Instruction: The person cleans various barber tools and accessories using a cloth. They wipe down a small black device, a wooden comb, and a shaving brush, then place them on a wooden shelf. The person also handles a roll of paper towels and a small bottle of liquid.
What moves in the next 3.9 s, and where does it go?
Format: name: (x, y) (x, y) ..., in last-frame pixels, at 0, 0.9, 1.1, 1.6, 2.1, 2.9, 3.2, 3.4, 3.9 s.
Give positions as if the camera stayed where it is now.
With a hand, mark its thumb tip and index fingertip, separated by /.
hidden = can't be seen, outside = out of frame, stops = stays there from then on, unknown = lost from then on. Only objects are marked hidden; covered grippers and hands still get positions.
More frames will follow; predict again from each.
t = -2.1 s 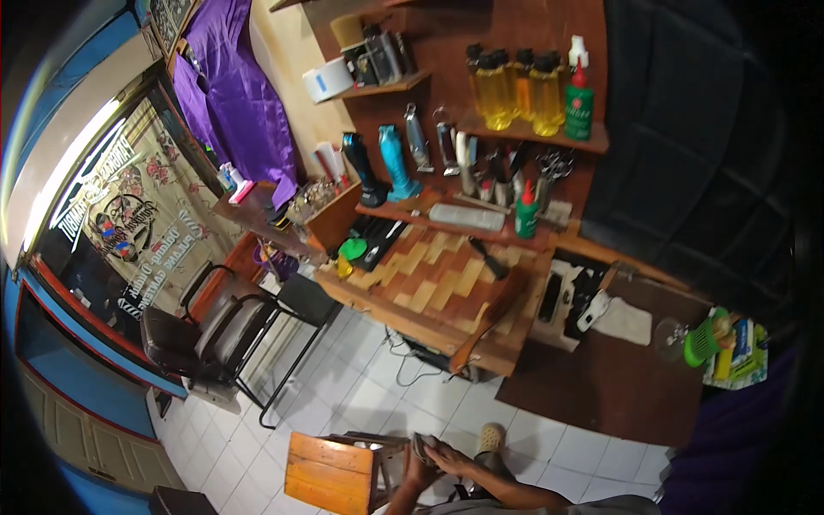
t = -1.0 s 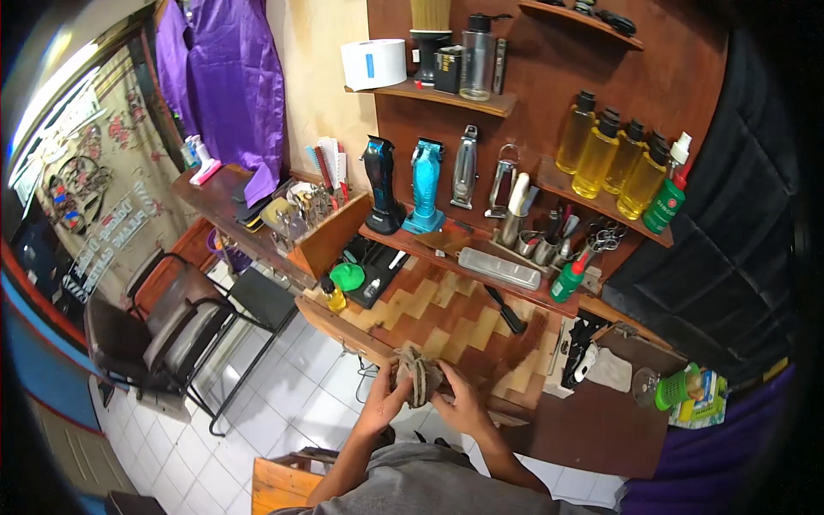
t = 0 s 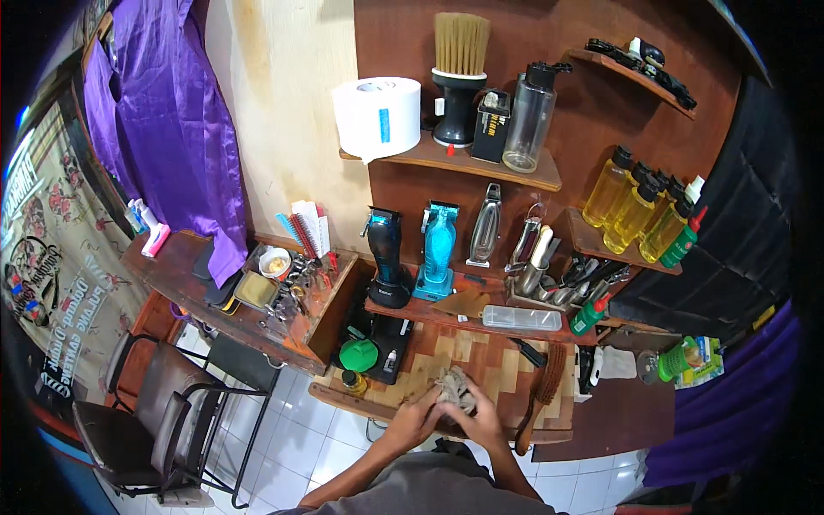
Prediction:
crumpled grey-beige cloth: (453, 390) (485, 362) stops
long wooden hand brush: (543, 390) (546, 390) (558, 392) (594, 456) (600, 448) (584, 435) (534, 420) (581, 428) (511, 412)
white paper roll: (377, 117) (367, 122) (391, 167) (528, 370) (555, 415) (523, 378) (534, 400) (536, 399) (531, 382)
left hand: (446, 412)/(443, 388) (417, 147)/(342, 109) (437, 207)/(345, 148) (525, 399)/(522, 332) (539, 436)/(568, 385) (522, 379)/(525, 366) (522, 371)/(541, 398) (524, 369)/(544, 398) (507, 364)/(533, 386)
right hand: (446, 406)/(457, 376) (529, 414)/(553, 397) (542, 417)/(554, 400) (562, 476)/(553, 469) (576, 484)/(573, 480) (562, 476)/(548, 479) (531, 453)/(535, 461) (559, 456)/(556, 463) (523, 446)/(539, 446)

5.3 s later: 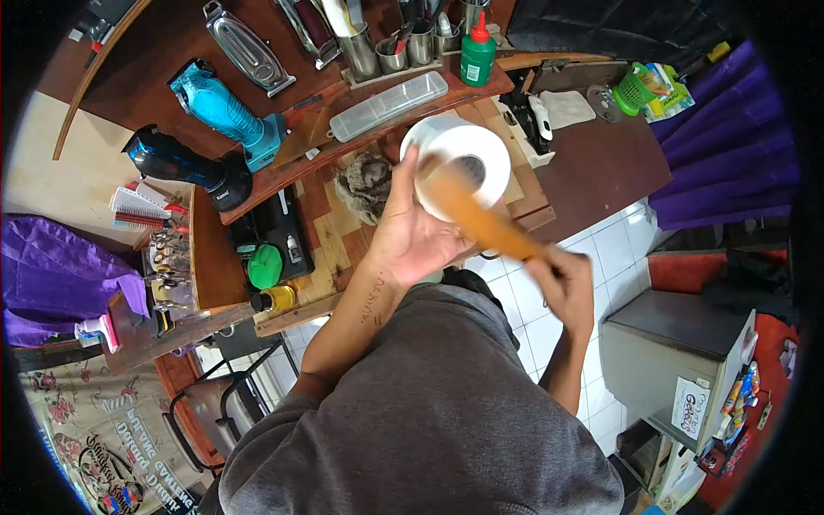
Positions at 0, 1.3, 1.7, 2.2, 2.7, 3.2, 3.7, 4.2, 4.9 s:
long wooden hand brush: (479, 219) (463, 241) (451, 207) (448, 104) (418, 126) (286, 230) (259, 231) (271, 215) (404, 173)
white paper roll: (456, 166) (448, 186) (428, 186) (386, 190) (315, 288) (172, 366) (136, 310) stops
left hand: (401, 145)/(467, 155) (463, 237)/(413, 155) (438, 226)/(394, 151) (413, 229)/(350, 165) (363, 297)/(272, 266) (202, 360)/(170, 359) (149, 295)/(135, 311) (136, 325)/(123, 346) unknown
right hand: (522, 261)/(529, 260) (530, 253)/(531, 243) (522, 213)/(522, 195) (516, 138)/(514, 141) (469, 169)/(470, 192) (325, 273)/(343, 271) (293, 282)/(304, 292) (291, 281)/(291, 280) (419, 234)/(422, 241)

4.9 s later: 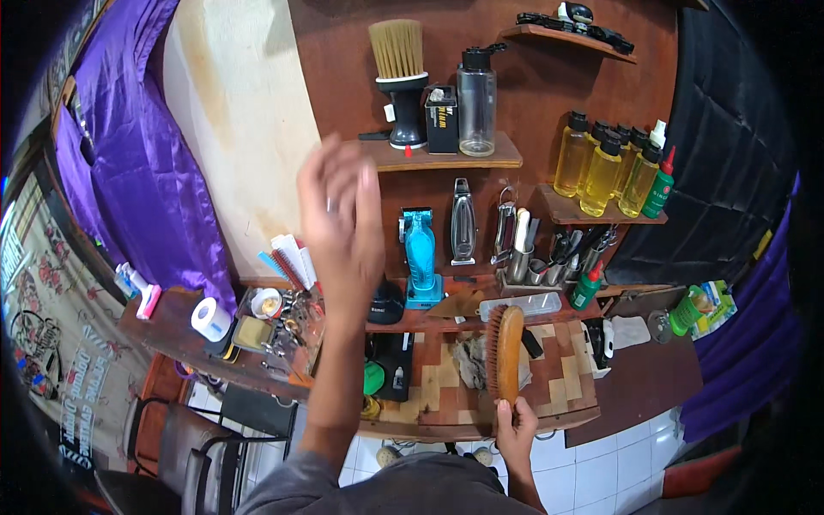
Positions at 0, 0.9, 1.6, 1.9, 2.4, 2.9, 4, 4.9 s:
long wooden hand brush: (506, 357) (520, 363) (530, 371) (538, 362) (517, 367) (522, 358) (533, 362) (527, 366)
black-handled neck duster brush: (402, 85) (470, 279) (503, 320) (499, 339) (481, 333) (449, 345) (463, 376) (424, 358)
left hand: (369, 174)/(334, 140) (490, 318)/(467, 278) (506, 324)/(514, 305) (510, 351)/(510, 332) (474, 346)/(478, 321) (439, 347)/(466, 345) (464, 404)/(461, 367) (424, 352)/(380, 324)
right hand: (500, 403)/(499, 409) (498, 426)/(520, 391) (512, 431)/(538, 401) (513, 424)/(537, 393) (506, 420)/(525, 391) (506, 413)/(523, 383) (526, 406)/(542, 383) (520, 407)/(537, 386)

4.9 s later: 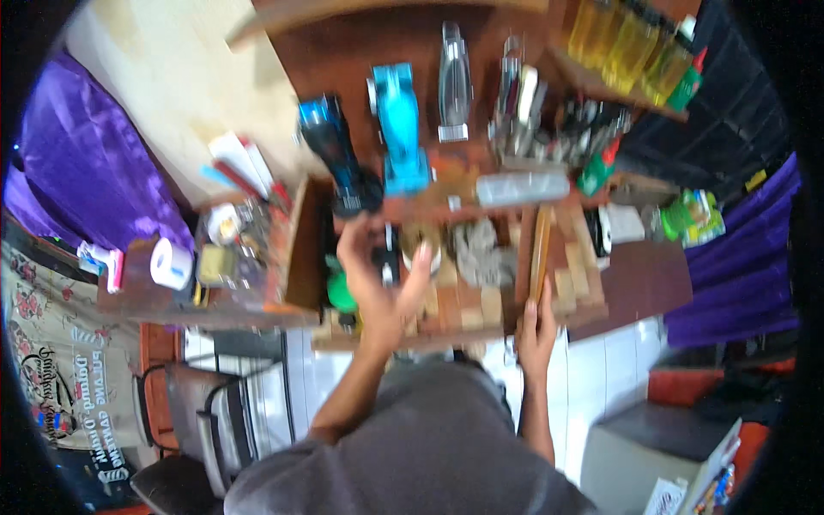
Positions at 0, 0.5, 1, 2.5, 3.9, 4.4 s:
long wooden hand brush: (536, 257) (526, 256) (525, 257) (573, 235) (536, 235) (505, 265)
small black box with yellow lettering: outside outside outside (510, 227) (451, 298) (428, 293)
left hand: (426, 248)/(366, 218) outside outside (496, 247)/(494, 165) (451, 310)/(440, 290) (428, 302)/(413, 280)
right hand: (532, 305)/(546, 281) (526, 303)/(539, 278) (529, 303)/(543, 277) (583, 295)/(574, 262) (568, 258)/(544, 259) (521, 292)/(523, 266)

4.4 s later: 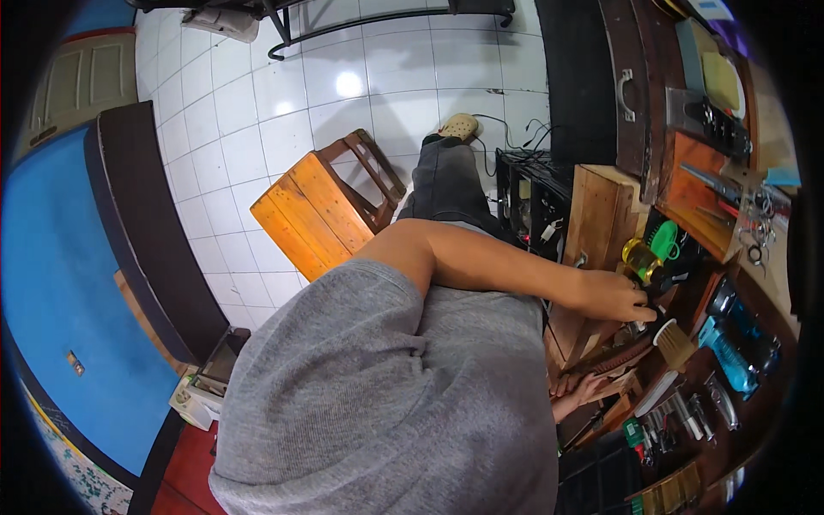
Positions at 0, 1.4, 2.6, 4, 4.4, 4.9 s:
long wooden hand brush: (615, 359) (612, 372) hidden (610, 361) (611, 350) (611, 340)
tiny red cap: hidden hidden (360, 130) hidden hidden (648, 447)
left hand: (624, 312)/(651, 314) (555, 341)/(587, 319) (365, 131)/(359, 129) (564, 302)/(560, 293) (648, 450)/(654, 442) (653, 445)/(655, 444)
right hand: (597, 376)/(606, 368) (599, 375)/(588, 370) (598, 291)/(589, 294) (596, 346)/(591, 341) (590, 347)/(597, 333) (581, 354)/(590, 324)

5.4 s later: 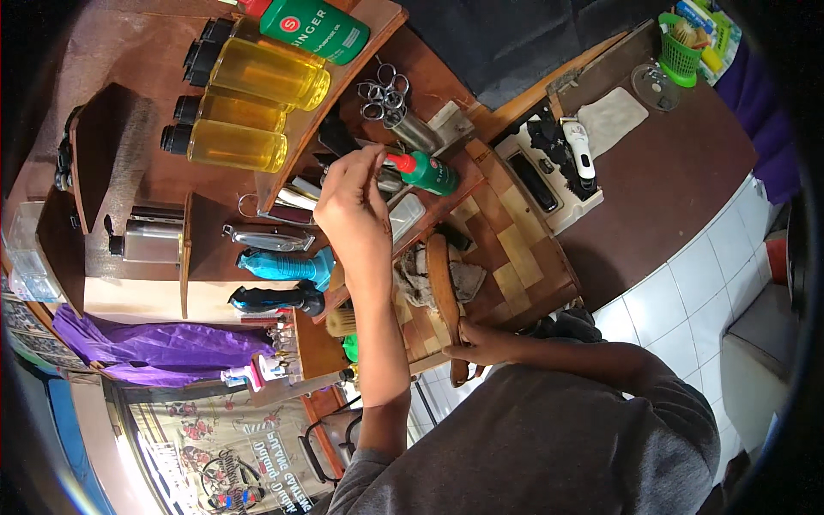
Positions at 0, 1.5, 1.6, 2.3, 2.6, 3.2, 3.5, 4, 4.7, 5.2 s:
long wooden hand brush: (442, 288) (441, 288) (442, 287) (445, 290) (450, 294) (454, 284) (469, 286) (409, 285) (397, 280) (499, 250)
clear bottle with black cap: (147, 241) (147, 241) (147, 241) (147, 241) (147, 241) (146, 241) (158, 293) (328, 302) (328, 308) (419, 299)
left hand: (371, 169)/(375, 148) (370, 171)/(375, 150) (371, 171)/(376, 149) (379, 177)/(374, 140) (391, 216)/(386, 220) (147, 227)/(125, 252) (159, 293)/(138, 288) (322, 336)/(310, 289) (326, 333)/(318, 296) (427, 313)/(415, 305)
right hand: (445, 350)/(455, 336) (443, 349)/(453, 337) (444, 348)/(453, 336) (447, 353)/(451, 328) (449, 349)/(455, 331) (461, 330)/(461, 316) (500, 333)/(494, 328) (428, 360)/(430, 345) (428, 344)/(438, 343) (517, 299)/(514, 308)

